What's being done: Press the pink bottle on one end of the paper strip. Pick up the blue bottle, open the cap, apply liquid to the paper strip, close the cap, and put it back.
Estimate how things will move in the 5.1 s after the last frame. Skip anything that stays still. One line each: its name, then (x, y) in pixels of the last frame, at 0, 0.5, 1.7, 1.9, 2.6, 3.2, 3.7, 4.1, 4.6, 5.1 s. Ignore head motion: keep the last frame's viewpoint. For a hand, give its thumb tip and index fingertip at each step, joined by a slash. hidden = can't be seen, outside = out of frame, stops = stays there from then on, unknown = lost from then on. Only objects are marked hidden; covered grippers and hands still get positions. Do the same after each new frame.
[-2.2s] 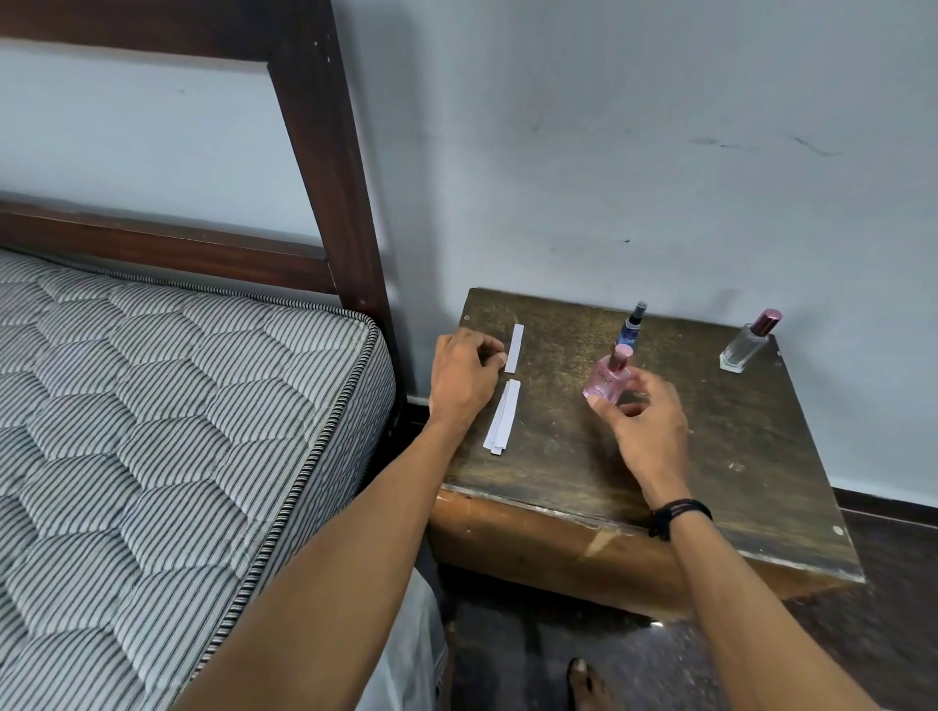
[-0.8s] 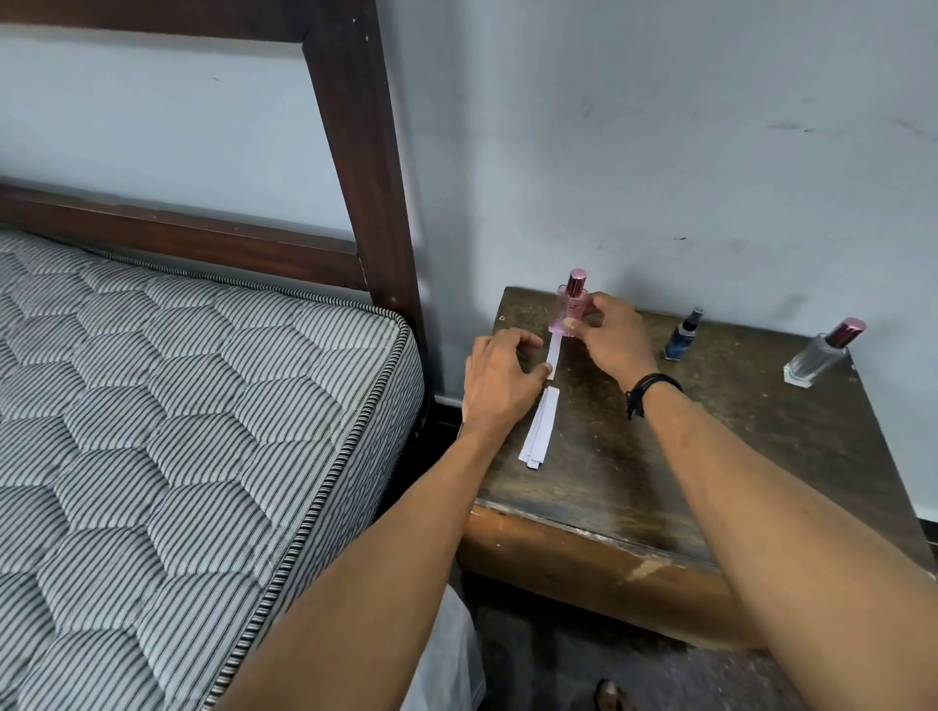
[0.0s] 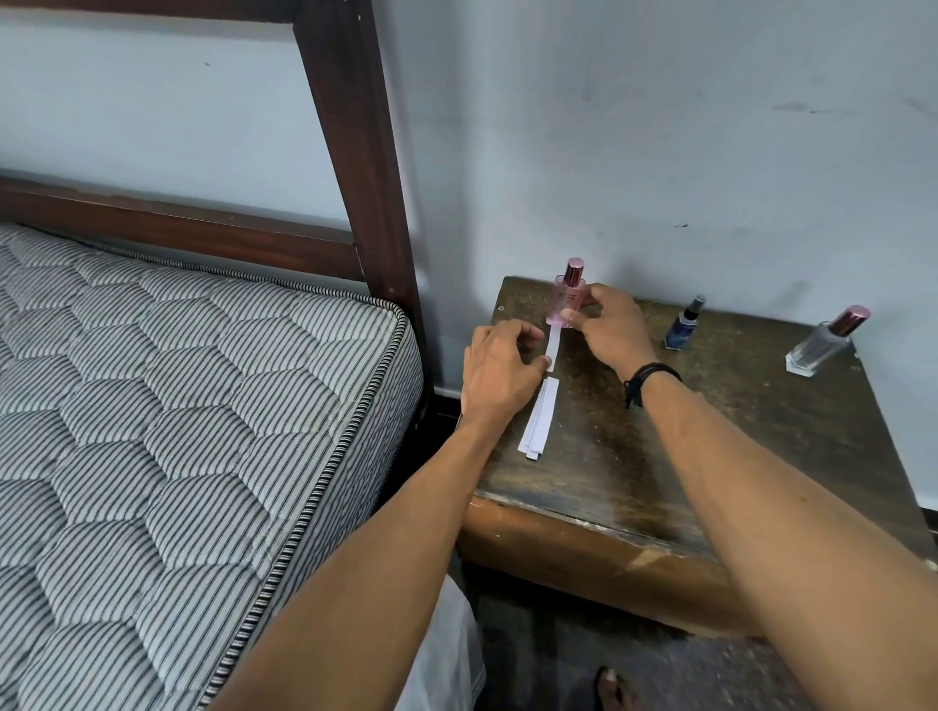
white paper strip: hidden hidden hidden hidden hidden hidden hidden (553, 407) (591, 382) (604, 373)
left hand: (548, 358)/(540, 337) (548, 358)/(541, 338) (516, 381)/(523, 368) (513, 398)/(518, 383) (529, 430)/(536, 392) (532, 443)/(540, 386) (541, 438)/(542, 387) (547, 430)/(545, 390) (545, 428)/(551, 401) (547, 427)/(554, 401)
right hand: (564, 312)/(567, 304) (564, 322)/(571, 298) (546, 442)/(545, 420) (534, 447)/(537, 413) (540, 432)/(540, 417) (557, 411)/(550, 412) (552, 414)/(552, 417) (560, 412)/(557, 414) (607, 382)/(604, 375) (629, 372)/(627, 364)

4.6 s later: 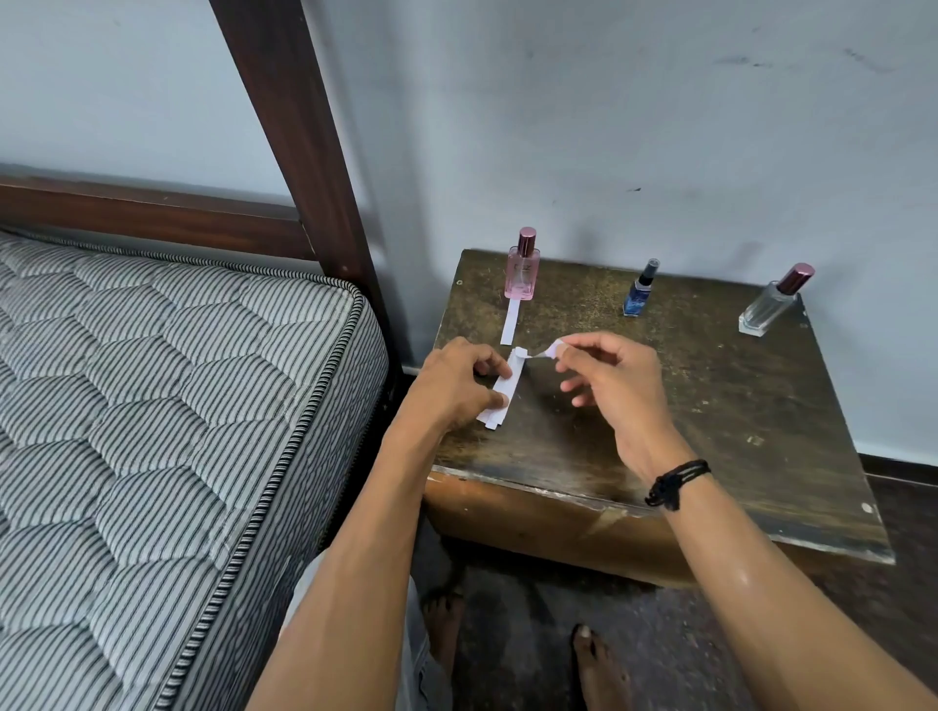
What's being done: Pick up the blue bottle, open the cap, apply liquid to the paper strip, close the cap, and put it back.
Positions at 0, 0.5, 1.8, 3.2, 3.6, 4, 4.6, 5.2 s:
small blue spray bottle: (639, 292) (639, 292) (639, 292) (639, 292) (639, 292) (639, 292) (639, 292) (642, 314)
small clear bottle cap: (652, 265) (652, 265) (652, 265) (652, 265) (652, 265) (652, 265) (652, 265) (661, 284)
white paper strip: (547, 352) (560, 343) (577, 397) stops
stack of white paper strips: (504, 387) (507, 387) (505, 389) hidden hidden hidden hidden (521, 372)
left hand: (505, 401)/(510, 373) (507, 400)/(513, 373) (522, 394)/(512, 367) (538, 381)/(550, 376) (547, 389)/(552, 379) (555, 386)/(561, 373) (554, 392)/(564, 370) (521, 345)/(537, 330)
right hand: (563, 351)/(559, 345) (584, 340)/(582, 333) (586, 421)/(574, 414) (576, 397)/(572, 397) (565, 412)/(579, 403) (588, 381)/(600, 381) (638, 321)/(673, 289) (627, 311)/(634, 312)

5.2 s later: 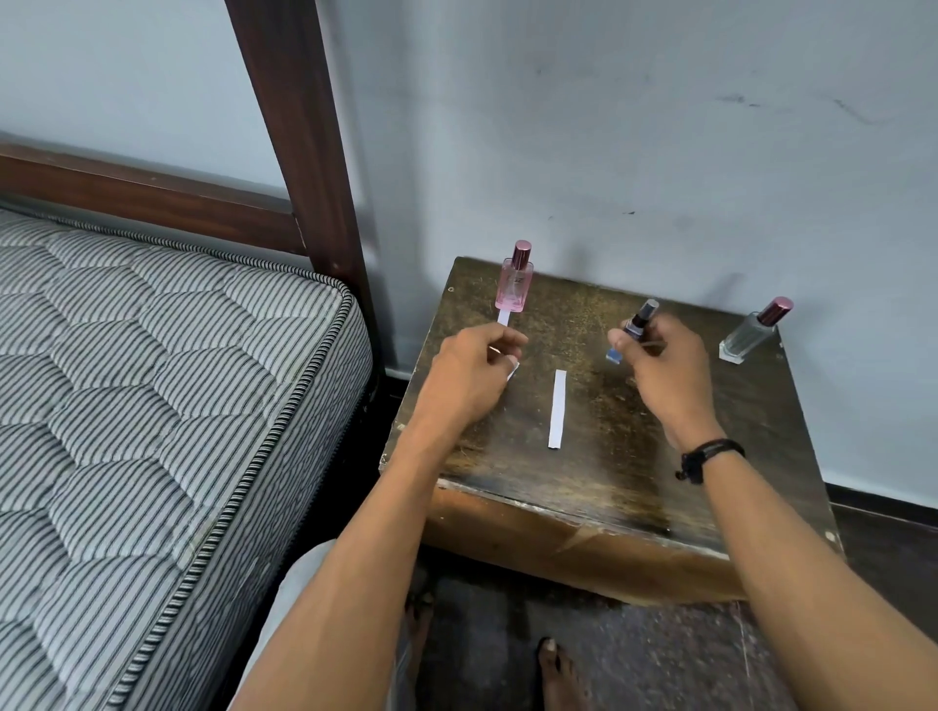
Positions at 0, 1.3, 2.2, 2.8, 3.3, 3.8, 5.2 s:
small blue spray bottle: (629, 334) (579, 410) (576, 408) (583, 415) (578, 402) (587, 408) (598, 409)
small clear bottle cap: (649, 306) (567, 377) (556, 375) (563, 384) (554, 375) hidden (522, 393)
left hand: (509, 356)/(526, 342) (561, 373)/(562, 360) (545, 371)/(551, 363) (552, 379)/(556, 372) (544, 368)/(551, 369) (502, 356)/(513, 350) (524, 393)/(525, 383)
right hand: (615, 330)/(621, 331) (554, 396)/(555, 402) (553, 397)/(552, 404) (560, 399)/(561, 416) (557, 390)/(557, 411) (560, 405)/(573, 423) (578, 389)/(569, 390)

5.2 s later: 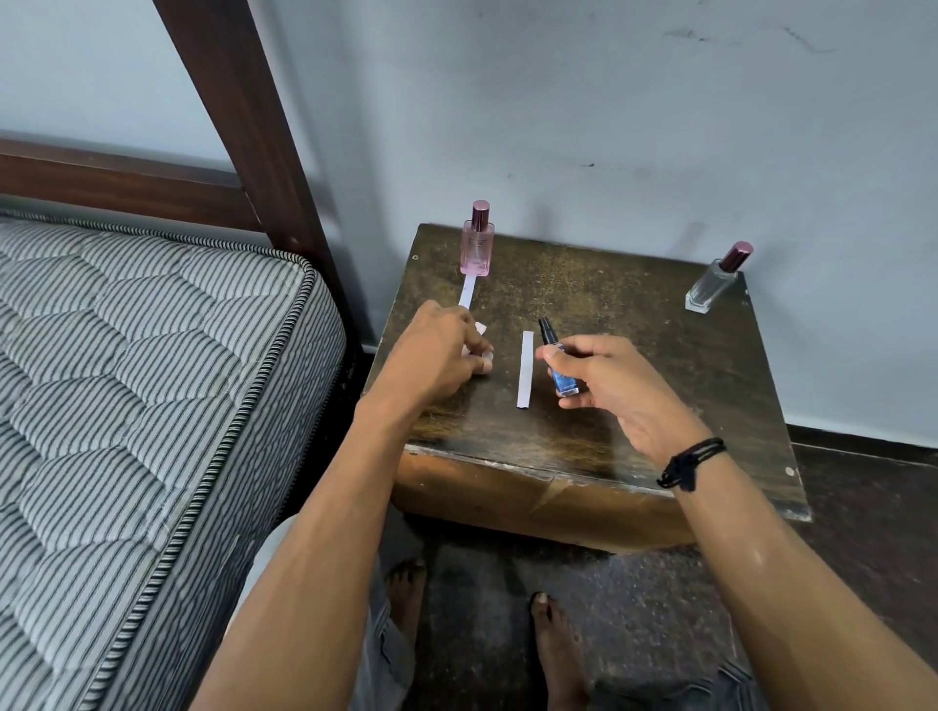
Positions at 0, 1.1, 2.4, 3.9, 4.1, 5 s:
small blue spray bottle: (560, 365) (580, 349) (563, 362) (550, 378) stops
left hand: (491, 356)/(492, 346) (525, 389)/(526, 336) (523, 402)/(527, 346) stops
right hand: (542, 348)/(535, 350) (572, 325)/(548, 309) (558, 348)/(537, 340) (535, 376)/(526, 357) stops

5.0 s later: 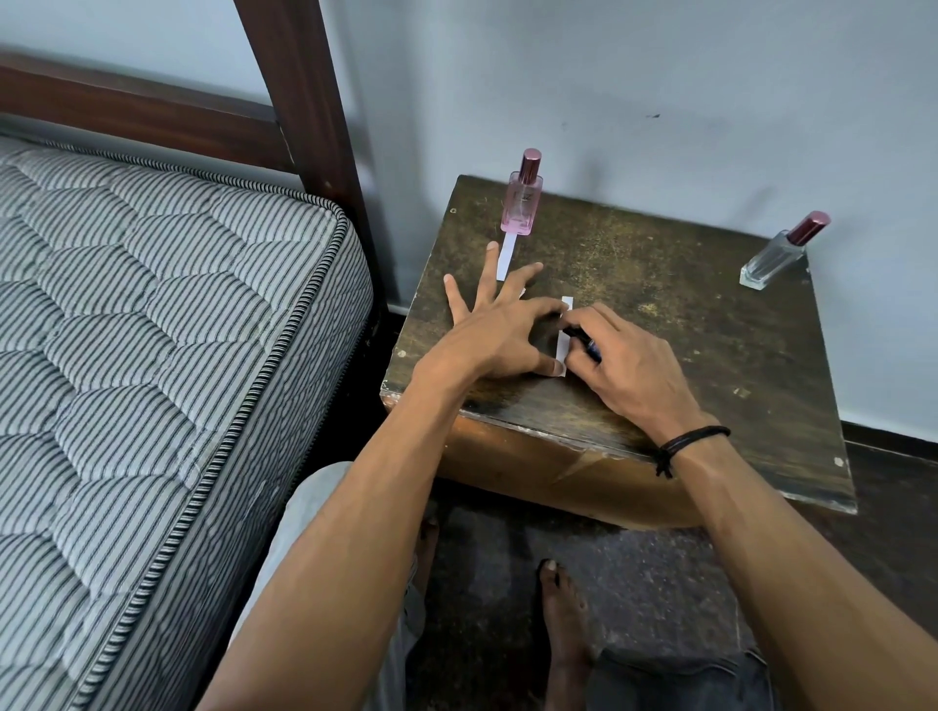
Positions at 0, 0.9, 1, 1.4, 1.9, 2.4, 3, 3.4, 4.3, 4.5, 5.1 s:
small blue spray bottle: (588, 344) (628, 307) (639, 313) (620, 320) (611, 317) (597, 324) (595, 326) (594, 326) (594, 332) (597, 333) (588, 303)
small clear bottle cap: hidden hidden hidden hidden hidden (568, 282) (571, 293) (571, 295) (571, 305) (574, 305) (574, 286)
left hand: (560, 371)/(566, 308) (559, 369)/(566, 306) (561, 368)/(567, 304) (527, 320)/(526, 289) (536, 305)/(538, 296) (566, 279)/(565, 271) (566, 293)/(568, 285) (565, 297)/(567, 289) (565, 305)/(569, 295) (570, 305)/(572, 295) (580, 296)/(580, 288)
right hand: (572, 342)/(565, 322) (611, 303)/(598, 283) (630, 285)/(622, 256) (606, 300)/(604, 264) (597, 307)/(594, 288) (579, 320)/(577, 301) (575, 324)/(573, 303) (573, 324)/(574, 305) (574, 332)/(573, 316) (576, 331)/(574, 315) (573, 317)/(575, 287)

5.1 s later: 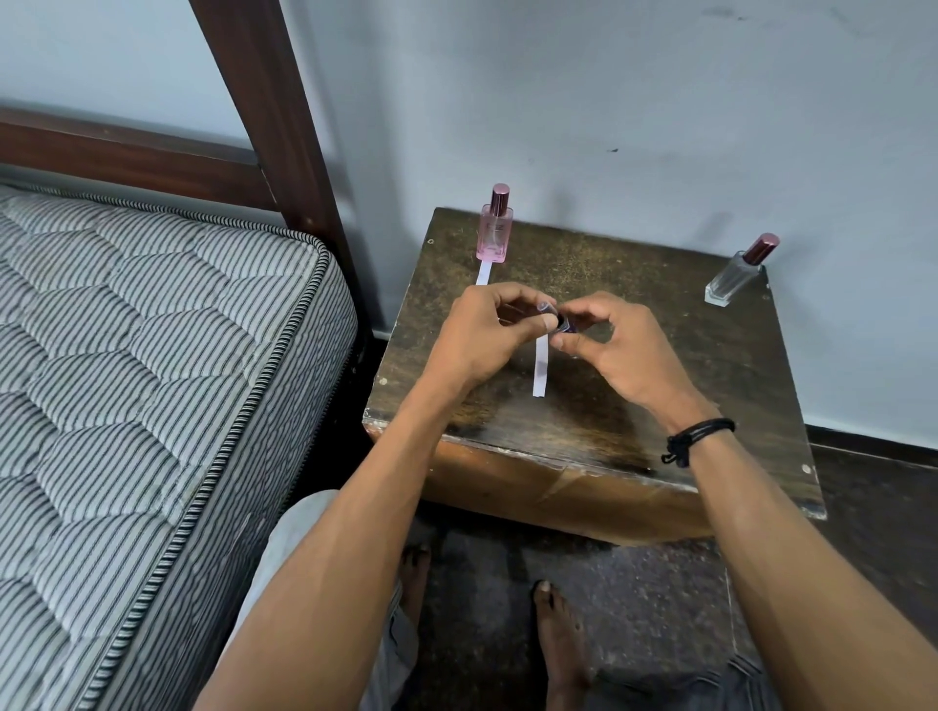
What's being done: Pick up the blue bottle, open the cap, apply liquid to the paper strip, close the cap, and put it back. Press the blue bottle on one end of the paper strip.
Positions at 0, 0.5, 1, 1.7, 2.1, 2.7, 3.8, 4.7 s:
small blue spray bottle: (561, 325) (542, 332) (524, 340) stops
white paper strip: (541, 362) (541, 362) (541, 362) (541, 362) (541, 362) (536, 355) (558, 349) (582, 327)
left hand: (551, 321)/(551, 313) (546, 310)/(543, 299) (540, 322)/(537, 310) (521, 350)/(531, 316) (467, 315)/(491, 271) (455, 295)/(468, 263) (517, 397)/(510, 399) (581, 377)/(558, 399)
right hand: (547, 340)/(547, 312) (545, 339)/(545, 319) (531, 343)/(531, 328) (559, 337)/(556, 317) (572, 327)/(569, 325) (543, 314)/(548, 316) (585, 315)/(583, 315) (597, 296)/(594, 294)

